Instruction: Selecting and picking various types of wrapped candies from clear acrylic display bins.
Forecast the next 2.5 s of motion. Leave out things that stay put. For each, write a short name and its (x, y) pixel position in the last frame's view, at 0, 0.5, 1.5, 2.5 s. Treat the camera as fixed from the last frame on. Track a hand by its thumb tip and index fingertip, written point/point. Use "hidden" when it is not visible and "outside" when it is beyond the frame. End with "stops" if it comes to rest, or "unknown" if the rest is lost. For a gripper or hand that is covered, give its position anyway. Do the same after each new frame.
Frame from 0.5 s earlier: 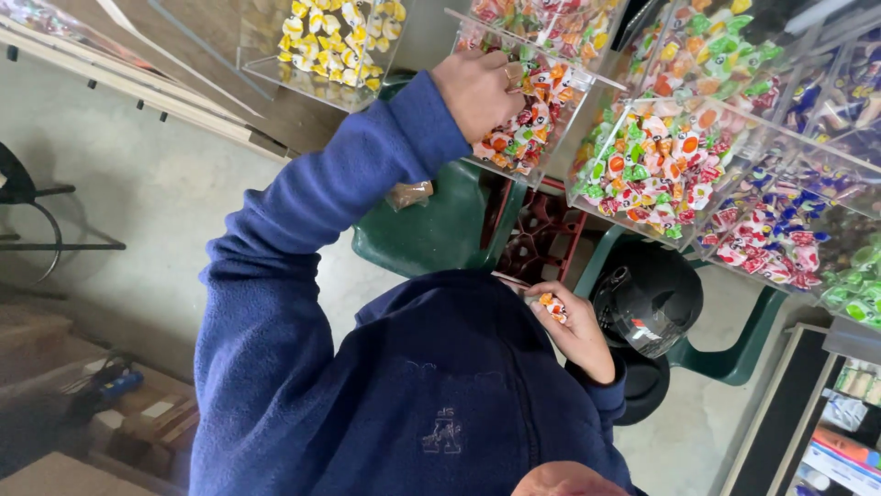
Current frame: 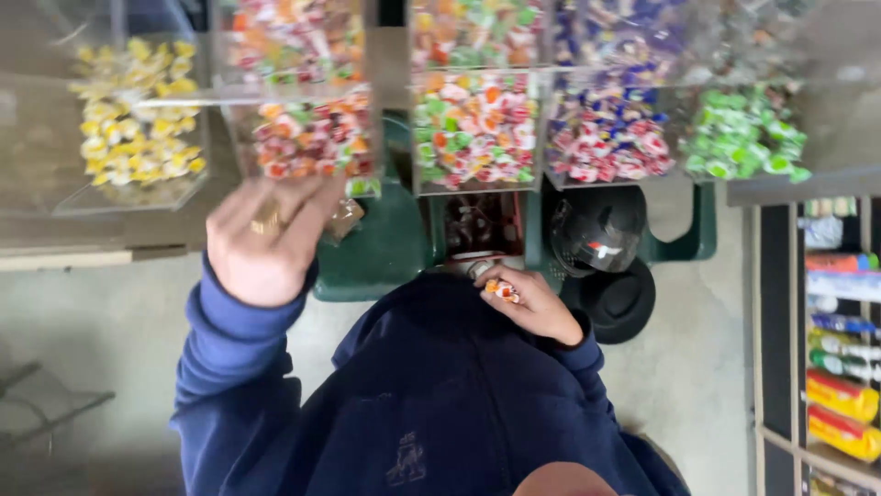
handful of orange and red wrapped candies: (504, 291) (609, 316) (566, 283) (490, 278)
left hand: (322, 213)/(344, 172) (731, 186)/(760, 169) (492, 284)/(495, 271) (321, 159)/(328, 143)
right hand: (485, 294)/(482, 281) (591, 315)/(588, 304) (545, 292)/(541, 292) (471, 286)/(469, 285)

